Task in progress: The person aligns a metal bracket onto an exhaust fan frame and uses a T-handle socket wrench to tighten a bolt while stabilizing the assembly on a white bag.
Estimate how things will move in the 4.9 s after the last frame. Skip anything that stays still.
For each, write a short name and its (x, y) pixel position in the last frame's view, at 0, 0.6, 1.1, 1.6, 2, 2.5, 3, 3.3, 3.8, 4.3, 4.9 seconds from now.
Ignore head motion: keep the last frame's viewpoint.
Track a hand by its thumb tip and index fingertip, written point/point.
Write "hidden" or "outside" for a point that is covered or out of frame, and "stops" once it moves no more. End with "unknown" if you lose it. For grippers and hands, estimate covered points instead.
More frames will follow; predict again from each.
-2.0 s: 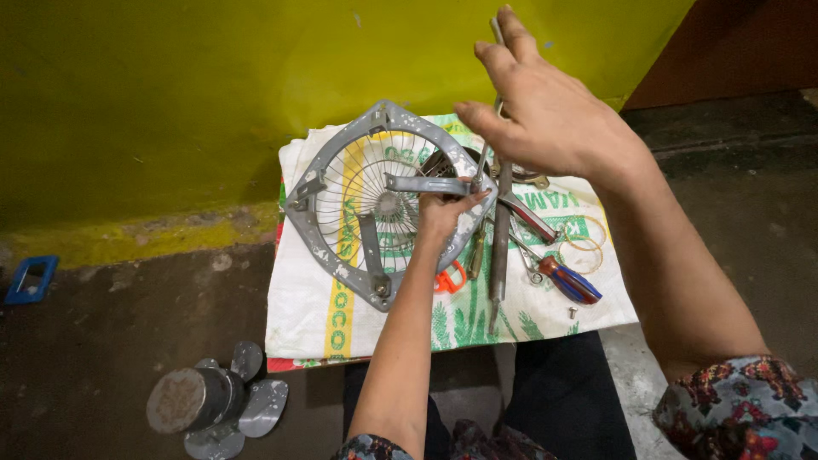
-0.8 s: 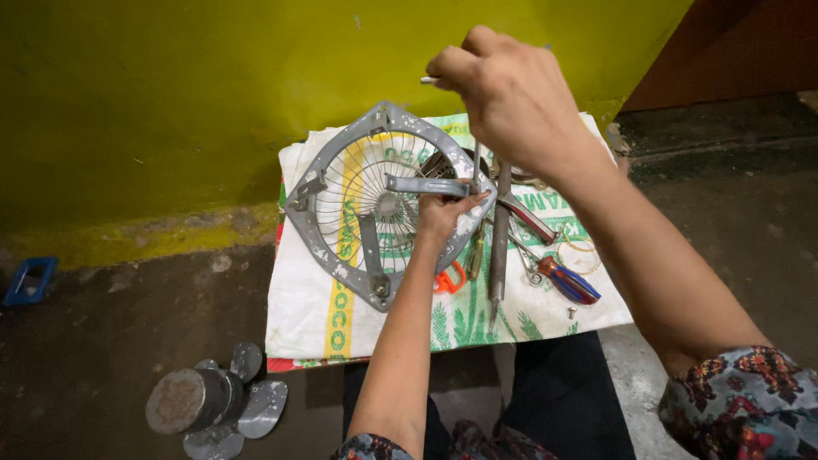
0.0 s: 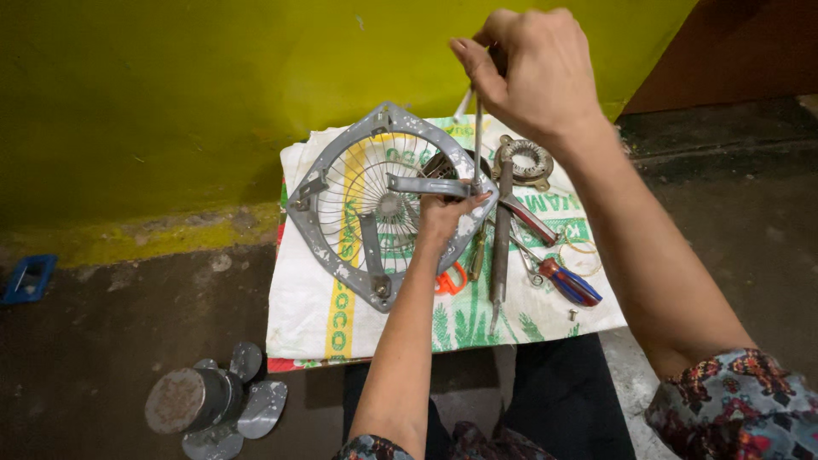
T-handle socket wrench: (479, 112) (489, 107) (492, 115) (490, 109) (492, 110) (489, 111) (494, 131) (495, 112) (491, 97) (491, 119) (493, 125)
right hand: (473, 47)/(489, 57) (482, 53)/(507, 40) (502, 55)/(493, 34) (478, 113)/(494, 43) (479, 77)/(489, 45) (467, 67)/(485, 53) (503, 61)/(485, 35) (459, 107)/(484, 43) (467, 108)/(468, 50) (481, 48)/(486, 31) (492, 81)/(472, 26)

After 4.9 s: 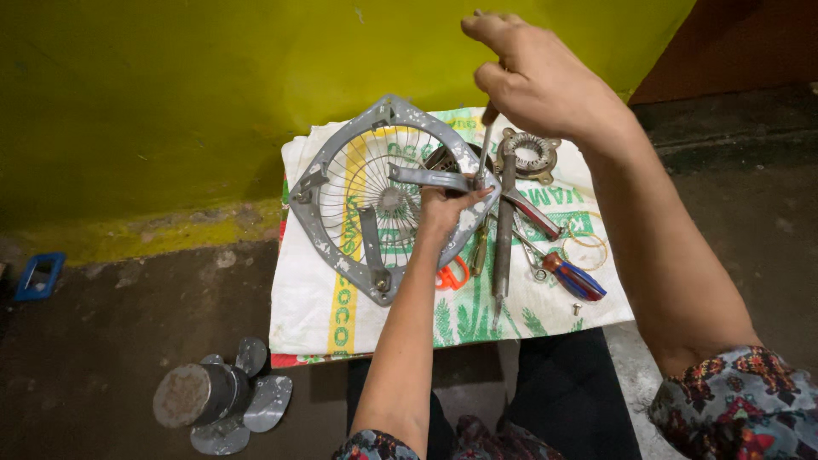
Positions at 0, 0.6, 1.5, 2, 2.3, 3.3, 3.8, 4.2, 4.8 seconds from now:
T-handle socket wrench: (489, 118) (489, 111) (484, 98) (506, 87) (493, 97) (506, 116) (527, 138) (518, 103) (536, 211)
right hand: (487, 73)/(466, 18) (471, 51)/(467, 45) (481, 160)/(475, 149) (475, 172)/(481, 164) (483, 183)/(481, 170) (468, 190)/(483, 177) (467, 190)/(486, 180) (463, 176)/(483, 174) (468, 261)/(475, 275)

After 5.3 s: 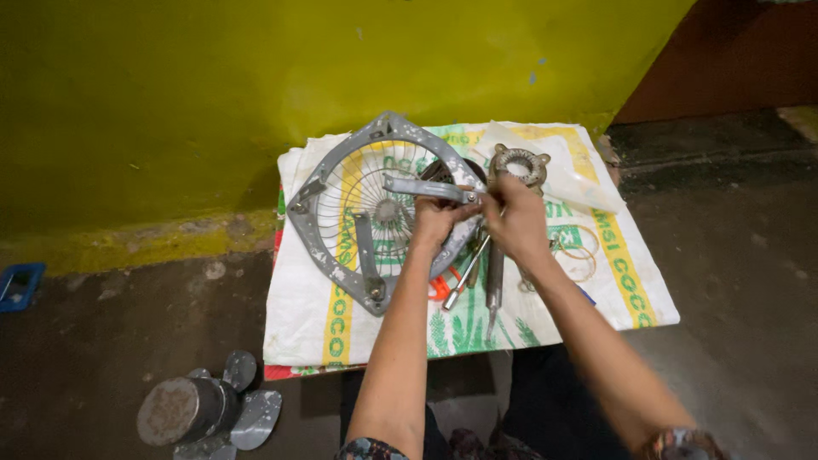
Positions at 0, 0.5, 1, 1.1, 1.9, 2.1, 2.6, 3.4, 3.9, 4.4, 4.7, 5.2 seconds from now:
gray bent metal bracket: (428, 189) (423, 182) (425, 171) (426, 170) (428, 206) (428, 207) (427, 206) (426, 212) (429, 209) (429, 199) (430, 188) (436, 188)
left hand: (475, 209)/(469, 191) (459, 215)/(461, 202) (465, 199)/(467, 193) (461, 200)/(454, 184) (427, 185)/(438, 197) (426, 191)/(441, 197) (425, 187)/(436, 192) (431, 195)/(442, 191) (430, 197)/(446, 204) (438, 235)/(444, 233) (467, 244)/(455, 229) (483, 237)/(446, 215)
right hand: (486, 200)/(492, 197) (475, 211)/(475, 197) (477, 203)/(472, 194) (480, 204)/(473, 195) (473, 215)/(477, 197) (479, 208)/(478, 193) (478, 196)/(487, 191) (468, 219)/(477, 203) (471, 199)/(490, 192) (468, 195)/(477, 190) (472, 196)/(473, 186) (481, 196)/(480, 186)

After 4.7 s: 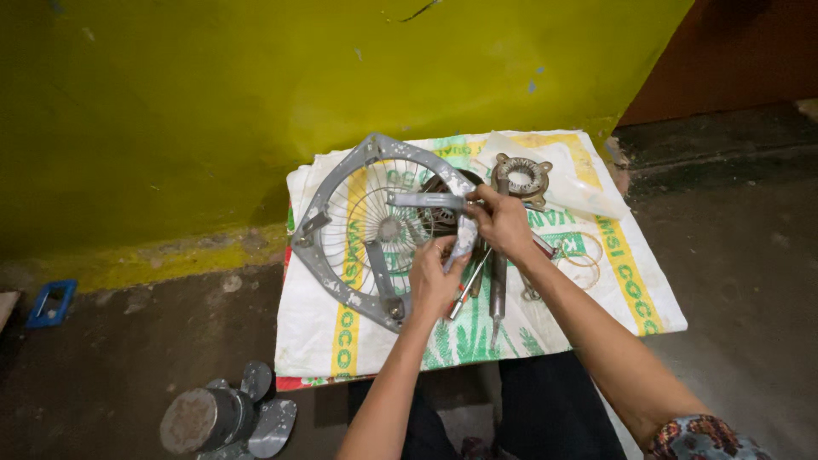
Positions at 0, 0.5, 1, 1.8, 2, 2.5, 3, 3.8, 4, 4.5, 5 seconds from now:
gray bent metal bracket: (428, 201) (433, 201) (432, 199) (435, 210) (433, 209) (436, 218) (429, 209) stops
left hand: (466, 256)/(455, 241) (483, 248)/(446, 227) (484, 233)/(469, 185) (484, 224)/(468, 193) (484, 229)/(467, 194) (484, 230)/(468, 194) (454, 198)/(466, 190) (453, 201)/(459, 195) (454, 199)/(461, 195) (454, 199)/(455, 189) (472, 204)/(467, 185)

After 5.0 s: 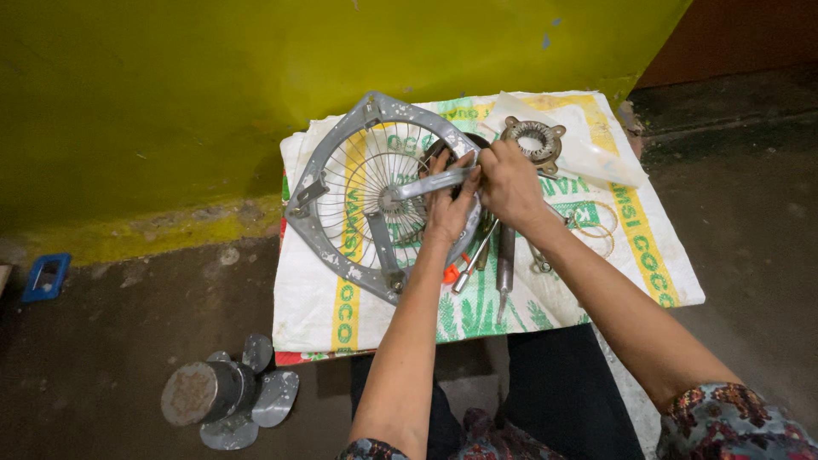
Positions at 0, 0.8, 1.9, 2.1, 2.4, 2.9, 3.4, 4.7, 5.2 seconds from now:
gray bent metal bracket: (432, 183) (410, 176) (399, 177) (414, 174) (416, 203) (413, 206) (465, 172) (412, 203) (465, 171)
left hand: (478, 173)/(472, 154) (484, 159)/(477, 142) (453, 162)/(455, 162) (466, 155)/(469, 120) (473, 164)/(475, 157) (468, 171)/(466, 158) (465, 176)/(462, 152) (474, 177)/(474, 135) (459, 180)/(459, 137)
right hand: (482, 173)/(487, 166) (478, 161)/(476, 160) (486, 169)/(482, 155) (480, 171)/(477, 150) (479, 163)/(470, 132) (480, 175)/(477, 158) (477, 168)/(479, 158) (478, 172)/(478, 161) (479, 180)/(474, 163)

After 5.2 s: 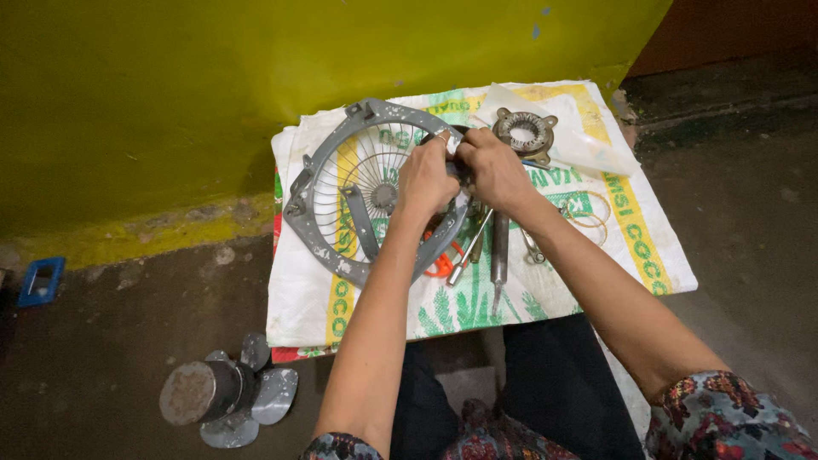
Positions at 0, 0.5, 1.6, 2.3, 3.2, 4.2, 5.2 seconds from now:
gray bent metal bracket: (452, 166) (450, 170) (399, 201) (403, 204) hidden (393, 192) (387, 185)
left hand: (447, 175)/(446, 132) (453, 180)/(445, 137) (472, 164)/(464, 150) (474, 153)/(456, 158) (475, 162)/(475, 155) (462, 175)/(465, 154) (462, 172)/(452, 148)
right hand: (467, 175)/(461, 158) (469, 171)/(460, 158) (483, 165)/(483, 149) (486, 157)/(481, 155) (479, 157)/(478, 161) (475, 154)/(481, 165) (466, 177)/(466, 154)

